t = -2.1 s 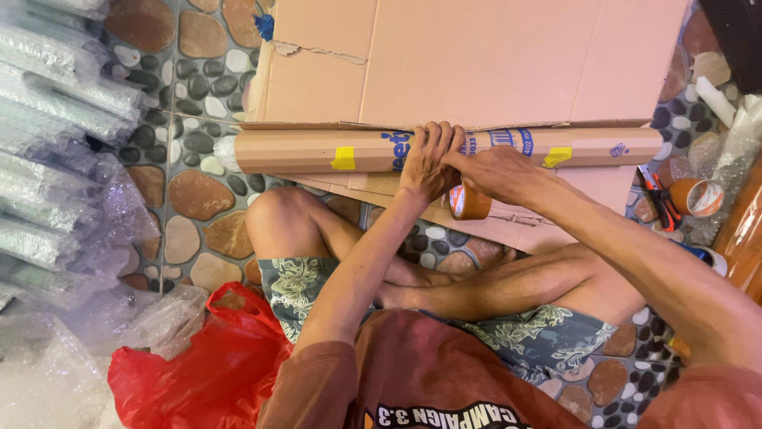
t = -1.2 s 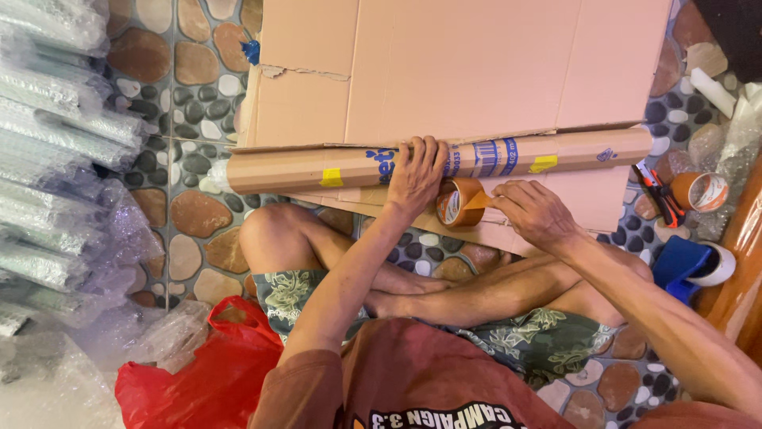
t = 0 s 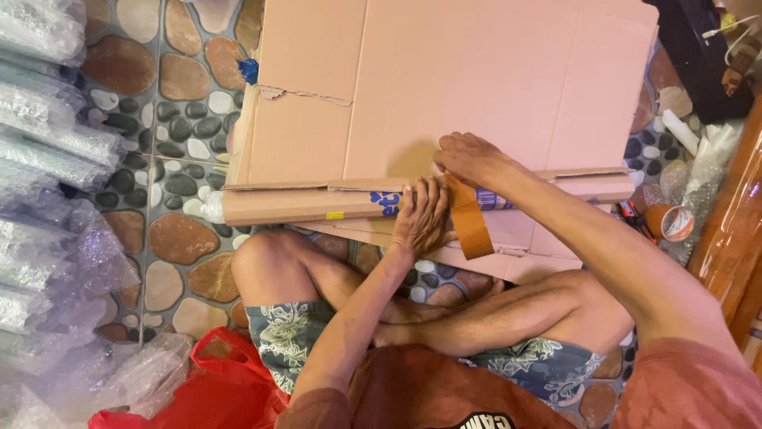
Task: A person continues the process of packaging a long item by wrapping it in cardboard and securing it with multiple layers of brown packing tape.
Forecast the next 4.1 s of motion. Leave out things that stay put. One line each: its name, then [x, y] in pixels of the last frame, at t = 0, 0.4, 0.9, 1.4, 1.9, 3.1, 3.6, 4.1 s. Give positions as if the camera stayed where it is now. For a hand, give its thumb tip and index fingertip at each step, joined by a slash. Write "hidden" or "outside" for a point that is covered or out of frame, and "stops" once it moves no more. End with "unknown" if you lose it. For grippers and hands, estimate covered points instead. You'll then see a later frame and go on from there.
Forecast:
long cardboard-wrapped package: [426, 198] [424, 201] [431, 195] [476, 187] [473, 242] [393, 199] [438, 191] [540, 192]
brown packing tape roll: [474, 238] [471, 240] [471, 228] [509, 275] [460, 268] [602, 241] [596, 237] [611, 254]
left hand: [468, 239]/[446, 189] [467, 236]/[443, 190] [448, 226]/[442, 183] [467, 236]/[481, 155] [514, 233]/[492, 208] [401, 194]/[394, 187] [549, 250]/[584, 207] [709, 232]/[656, 206]
right hand: [446, 180]/[447, 174] [440, 172]/[441, 166] [460, 228]/[461, 227] [490, 276]/[492, 276] [448, 270]/[450, 268] [581, 243]/[591, 251] [583, 229]/[588, 238] [652, 263]/[625, 270]

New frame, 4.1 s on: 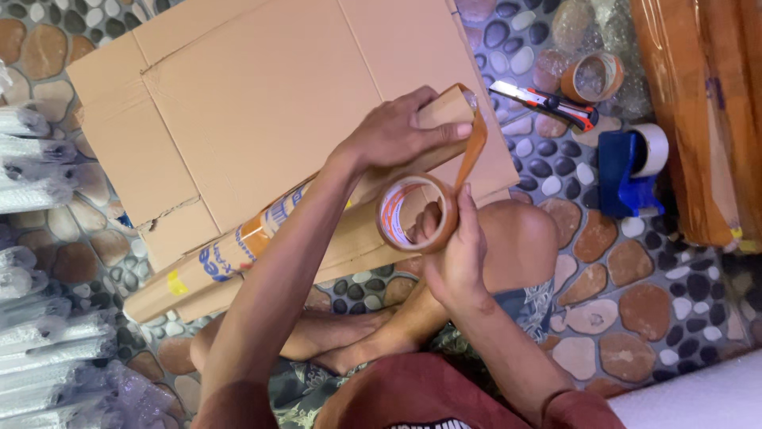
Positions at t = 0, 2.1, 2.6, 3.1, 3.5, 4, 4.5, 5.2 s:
long cardboard-wrapped package: [268, 223] hidden hidden [273, 239] [204, 249] [175, 255] [196, 255] [257, 214]
brown packing tape roll: [417, 213] [118, 328] [111, 318] [65, 241] [33, 250] [44, 245] [88, 241] [230, 222]
left hand: [474, 142]/[442, 134] [142, 319]/[117, 322] [73, 318]/[98, 309] [108, 263]/[91, 266] [100, 258]/[83, 261] [100, 244]/[84, 268] [107, 230]/[92, 242] [95, 238]/[102, 232]

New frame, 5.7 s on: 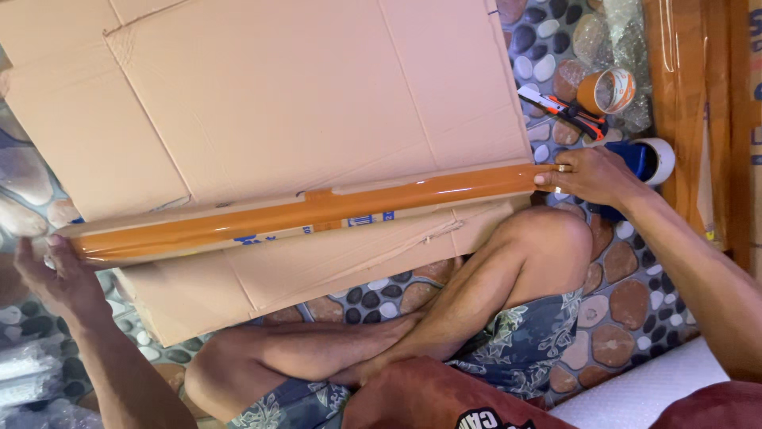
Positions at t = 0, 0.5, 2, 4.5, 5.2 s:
long cardboard-wrapped package: [312, 213] [336, 189] [322, 194] [263, 277] [207, 297]
brown packing tape roll: [560, 178] [551, 156] [520, 165] [28, 333] [5, 320]
left hand: [49, 240]/[19, 237] [511, 200]/[547, 143] [523, 163]/[501, 174] [64, 315]/outside [93, 318]/[72, 301]
right hand: [537, 185]/[565, 192] [541, 166]/[558, 169] [525, 211]/[529, 205] [353, 193]/[350, 164] outside

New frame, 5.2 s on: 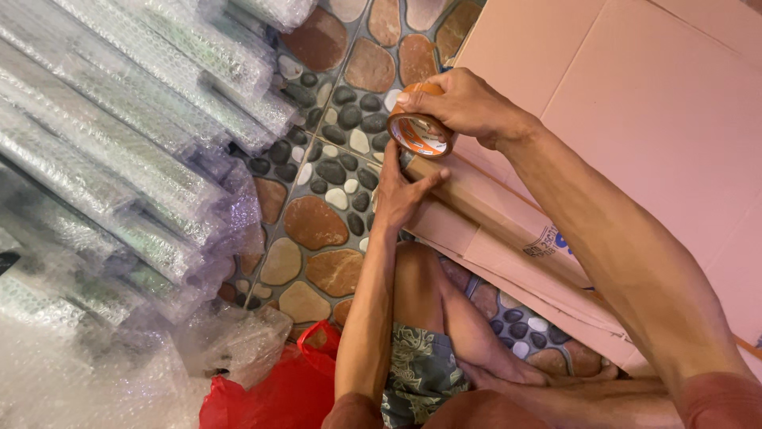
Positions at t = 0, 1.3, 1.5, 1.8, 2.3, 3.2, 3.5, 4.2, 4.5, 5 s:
long cardboard-wrapped package: [589, 265] [555, 247] [544, 248] [641, 278] [703, 284] [609, 256] [583, 245] [558, 227] [565, 226] [586, 235]
brown packing tape roll: [421, 123] outside outside outside outside [751, 358] [751, 358] [751, 358] [751, 358] outside
red and black utility knife: [755, 336] [755, 336] [755, 336] [755, 336] [755, 336] [755, 336] outside [744, 339] outside outside
left hand: [446, 178]/[415, 142] [423, 178]/[445, 126] [437, 192]/[460, 126] [613, 317]/[665, 276] [687, 341]/outside [676, 348]/[728, 355] [655, 345]/[719, 351] [661, 348]/[727, 355] [665, 348]/[732, 356] [672, 344]/[695, 341]
right hand: [400, 105]/[404, 125] outside outside outside outside outside outside outside/[757, 348] outside outside

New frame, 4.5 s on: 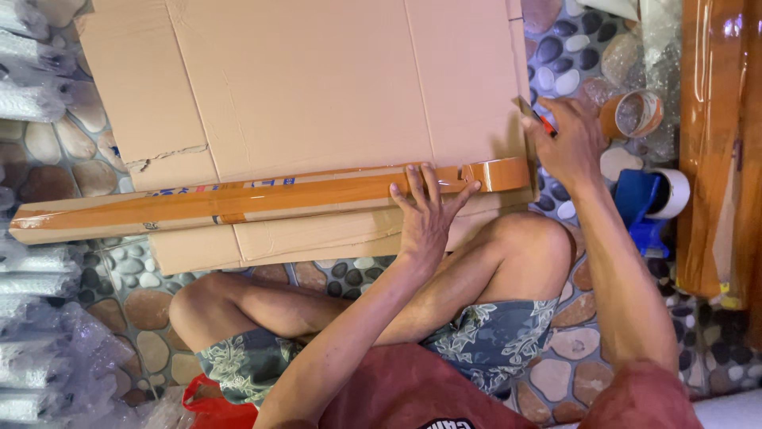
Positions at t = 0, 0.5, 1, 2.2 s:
long cardboard-wrapped package: [229, 201] [236, 200] [235, 202] outside
brown packing tape roll: [504, 175] [553, 143] [482, 105] [482, 105]
red and black utility knife: [547, 125] [562, 132] [570, 141] [570, 141]
left hand: [439, 219]/[477, 189] [439, 211]/[449, 197] [410, 209]/[412, 208] [350, 264]/[359, 203]
right hand: [526, 127]/[540, 106] [531, 154]/[546, 148] [428, 171]/[422, 154] [717, 187]/outside

